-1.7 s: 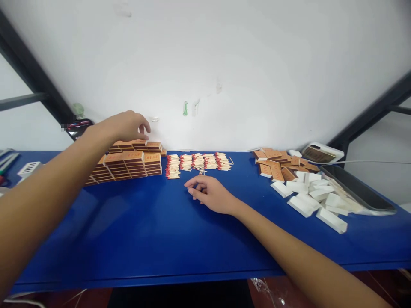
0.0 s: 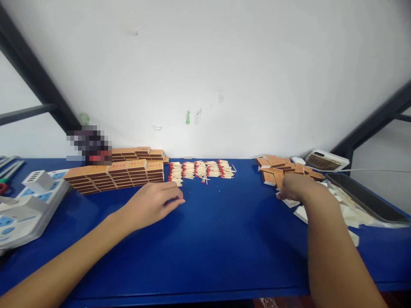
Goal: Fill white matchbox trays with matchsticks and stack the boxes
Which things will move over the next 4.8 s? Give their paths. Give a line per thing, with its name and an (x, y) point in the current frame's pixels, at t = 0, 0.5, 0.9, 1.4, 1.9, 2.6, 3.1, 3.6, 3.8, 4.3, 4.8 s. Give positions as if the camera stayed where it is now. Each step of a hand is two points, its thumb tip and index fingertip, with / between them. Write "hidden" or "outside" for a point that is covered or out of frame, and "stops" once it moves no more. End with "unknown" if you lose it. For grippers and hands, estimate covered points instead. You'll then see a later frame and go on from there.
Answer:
white matchbox tray: (246, 200) (183, 204) (183, 207) (184, 208) (184, 207) (187, 204) (184, 207) (185, 208) (183, 209) (187, 210) (187, 210)
small bunch of matchsticks: (205, 180) (205, 180) (205, 180) (203, 184) (202, 186) (187, 201) (185, 208) (186, 210) (184, 212) (189, 214) (187, 214)
left hand: (183, 200)/(182, 203) (185, 216)/(185, 196) (185, 216)/(184, 205) (185, 215)/(185, 204) (179, 218)/(178, 206) (180, 213)/(181, 202) (181, 213)/(181, 205) stops

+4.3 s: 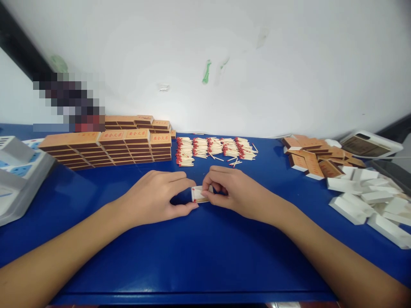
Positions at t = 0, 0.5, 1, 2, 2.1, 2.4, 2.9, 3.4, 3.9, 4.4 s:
red-tipped matchstick: hidden hidden (218, 171) (210, 173) (207, 176) (202, 195) hidden hidden hidden hidden
red-tipped matchstick: hidden hidden hidden hidden hidden (236, 162) (234, 163) (229, 165) (219, 169) (202, 190)
right hand: (205, 193)/(206, 195) (205, 195)/(205, 197) (202, 201)/(210, 206) (218, 172)/(221, 177) (214, 175)/(217, 179) (213, 186)/(212, 189) (241, 162)/(241, 164) (236, 165)/(239, 168) (228, 166)/(229, 171) (208, 188)/(209, 192)

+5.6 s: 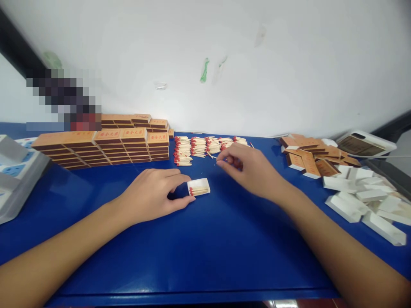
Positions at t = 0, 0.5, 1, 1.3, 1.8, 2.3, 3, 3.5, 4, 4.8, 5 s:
red-tipped matchstick: (222, 166) (214, 169) (198, 190) hidden hidden hidden hidden hidden hidden hidden hidden
red-tipped matchstick: (228, 159) (228, 159) (228, 159) (225, 165) (200, 188) (198, 192) hidden hidden hidden hidden hidden
red-tipped matchstick: hidden hidden (215, 158) (215, 158) (215, 158) (215, 158) (214, 158) (197, 184) (202, 185) hidden hidden
right hand: (221, 163)/(219, 166) (218, 168)/(222, 173) (232, 159)/(230, 158) (230, 162)/(231, 166) (208, 181)/(209, 183) (204, 188)/(202, 192) (217, 159)/(224, 164) (203, 181)/(206, 186) (210, 183)/(213, 186) (206, 165)/(202, 161) (203, 161)/(203, 163)

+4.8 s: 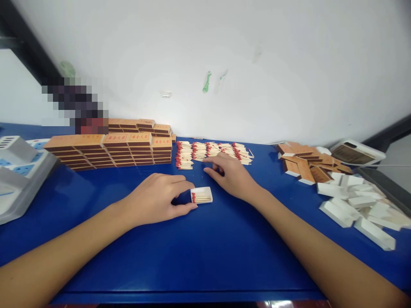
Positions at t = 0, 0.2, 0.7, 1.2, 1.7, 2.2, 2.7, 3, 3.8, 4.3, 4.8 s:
white matchbox tray: (202, 196) (201, 196) (196, 184) (198, 189) stops
red-tipped matchstick: hidden (199, 165) (205, 175) (198, 188) (199, 189) hidden hidden hidden hidden hidden hidden
red-tipped matchstick: hidden hidden hidden hidden hidden (212, 165) (198, 189) hidden hidden hidden hidden
red-tipped matchstick: hidden hidden hidden hidden hidden hidden hidden (228, 160) (200, 185) (198, 187) (198, 189)
left hand: (194, 203)/(194, 192) (193, 202)/(194, 191) (189, 193)/(187, 183) (191, 197)/(189, 187) (192, 198)/(191, 187) (191, 198)/(191, 187) (191, 199)/(191, 187) (191, 198)/(191, 187) (191, 198)/(191, 186) (191, 198)/(189, 188) (191, 198)/(189, 189)
right hand: (208, 169)/(204, 165) (204, 165)/(204, 166) (212, 173)/(212, 178) (204, 181)/(204, 188) (203, 184)/(203, 188) (216, 164)/(218, 167) (205, 182)/(205, 185) (233, 161)/(235, 164) (206, 185)/(208, 189) (205, 187)/(207, 190) (205, 187)/(206, 191)

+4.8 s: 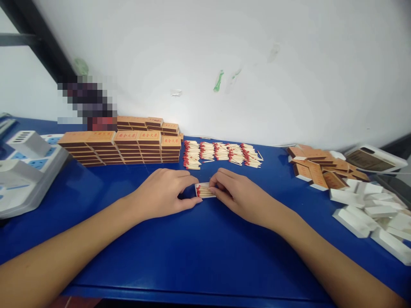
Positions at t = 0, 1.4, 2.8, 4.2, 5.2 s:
red-tipped matchstick: hidden (234, 162) (205, 192) (207, 195) hidden
right hand: (212, 188)/(213, 192) (235, 165)/(236, 166) (212, 192)/(208, 192) (210, 194)/(207, 197) (249, 166)/(252, 171)

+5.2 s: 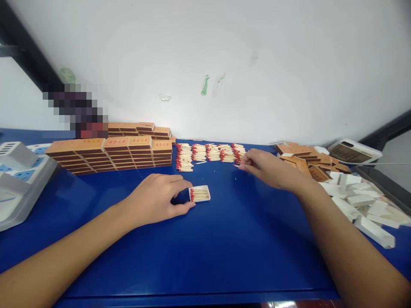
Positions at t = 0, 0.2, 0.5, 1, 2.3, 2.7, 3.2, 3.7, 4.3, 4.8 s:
red-tipped matchstick: (238, 166) (211, 184) (201, 192) (202, 194) hidden hidden hidden hidden hidden hidden
red-tipped matchstick: hidden hidden hidden hidden (247, 161) (208, 182) (201, 191) hidden hidden hidden
red-tipped matchstick: hidden hidden hidden hidden (241, 166) (240, 167) (238, 168) (207, 180) (200, 190) hidden
right hand: (241, 165)/(244, 170) (217, 182)/(219, 185) (208, 193)/(207, 196) (210, 193)/(213, 197) (251, 163)/(251, 165) (215, 182)/(216, 185) (238, 167)/(241, 170) (216, 181)/(218, 184) (249, 163)/(250, 167) (248, 167)/(250, 171)

